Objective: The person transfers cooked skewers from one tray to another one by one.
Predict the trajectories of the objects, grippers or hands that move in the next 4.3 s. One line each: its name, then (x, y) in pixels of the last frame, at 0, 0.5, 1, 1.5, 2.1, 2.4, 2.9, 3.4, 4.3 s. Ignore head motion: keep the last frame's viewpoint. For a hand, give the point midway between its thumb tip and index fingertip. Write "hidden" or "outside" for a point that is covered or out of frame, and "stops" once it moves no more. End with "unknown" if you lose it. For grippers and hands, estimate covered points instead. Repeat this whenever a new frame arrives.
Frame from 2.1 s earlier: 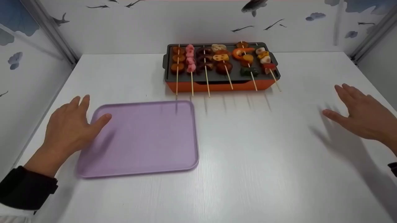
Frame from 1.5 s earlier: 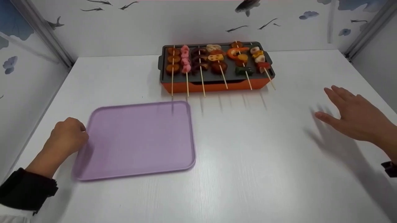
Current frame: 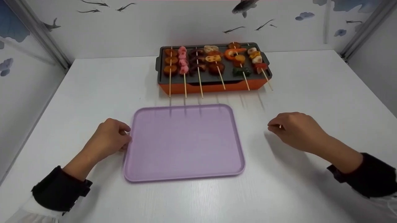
purple plastic tray: (184, 142) (197, 141) (209, 141) (218, 141) (223, 141) stops
mixed pepper and white ball skewer: (257, 62) (257, 62) (257, 62) (257, 62) (257, 62) (257, 62) (257, 62) (258, 62) (271, 67)
left hand: (134, 135) (146, 135) (157, 135) (165, 134) (172, 134) stops
right hand: (273, 129) (261, 137) (265, 141) (272, 140) (280, 138) (278, 128) (271, 83) (266, 81) (279, 93)

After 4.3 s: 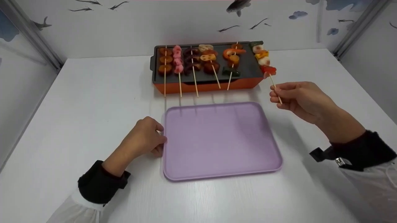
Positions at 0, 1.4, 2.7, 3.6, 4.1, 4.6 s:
mixed pepper and white ball skewer: (265, 66) (267, 133) stops
shrimp and green pepper skewer: (234, 61) (234, 61) (234, 61) (234, 61) (235, 59) (243, 61)
right hand: (274, 91) (278, 167) (273, 113) (235, 80) (232, 81) (247, 89)

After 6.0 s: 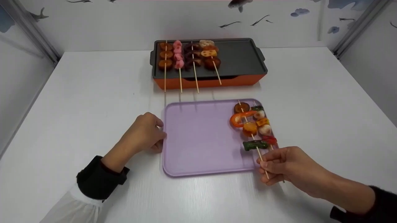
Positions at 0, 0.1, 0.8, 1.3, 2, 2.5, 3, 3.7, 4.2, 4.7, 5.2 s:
lotus root and mushroom skewer: (211, 56) (211, 56) (211, 56) (211, 56) (211, 56) (211, 56) (211, 56) (216, 59) (230, 87) (234, 116) (228, 131)
right hand: (259, 164) (259, 165) (259, 173) (262, 138) (240, 78) (224, 74) (218, 76) (227, 87) (243, 124) (248, 153) (239, 168)

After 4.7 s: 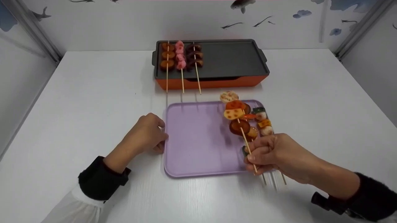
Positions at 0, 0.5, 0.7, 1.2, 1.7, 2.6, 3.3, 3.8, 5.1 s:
lotus root and mushroom skewer: (236, 117) (230, 132) stops
left hand: (168, 137) (168, 132) (168, 135) (164, 137) (170, 135) (169, 133) (169, 115) (190, 77) (210, 79)
right hand: (249, 155) (241, 170) (239, 173) (235, 170) (261, 136) (277, 141) stops

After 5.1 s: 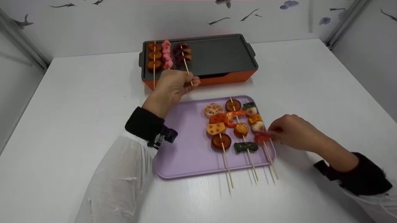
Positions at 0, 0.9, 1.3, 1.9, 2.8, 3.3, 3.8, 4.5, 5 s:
octopus tentacle skewer: (184, 55) (189, 58) (189, 92) (195, 123) (197, 128) stops
left hand: (197, 77) (201, 106) (204, 144) (206, 170) (210, 172) (207, 170) (185, 134) (174, 79) (177, 77)

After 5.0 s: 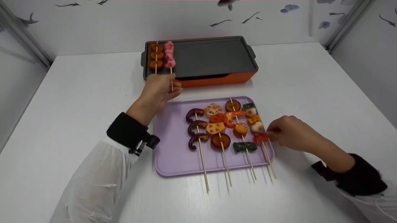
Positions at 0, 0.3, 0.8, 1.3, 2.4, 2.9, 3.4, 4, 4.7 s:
pink meatball skewer: (170, 56) (173, 56) (173, 49) (177, 62) (181, 130) (182, 133) stops
left hand: (178, 77) (179, 77) (181, 76) (187, 100) (192, 170) (192, 177) (192, 178) (176, 157) (156, 90)

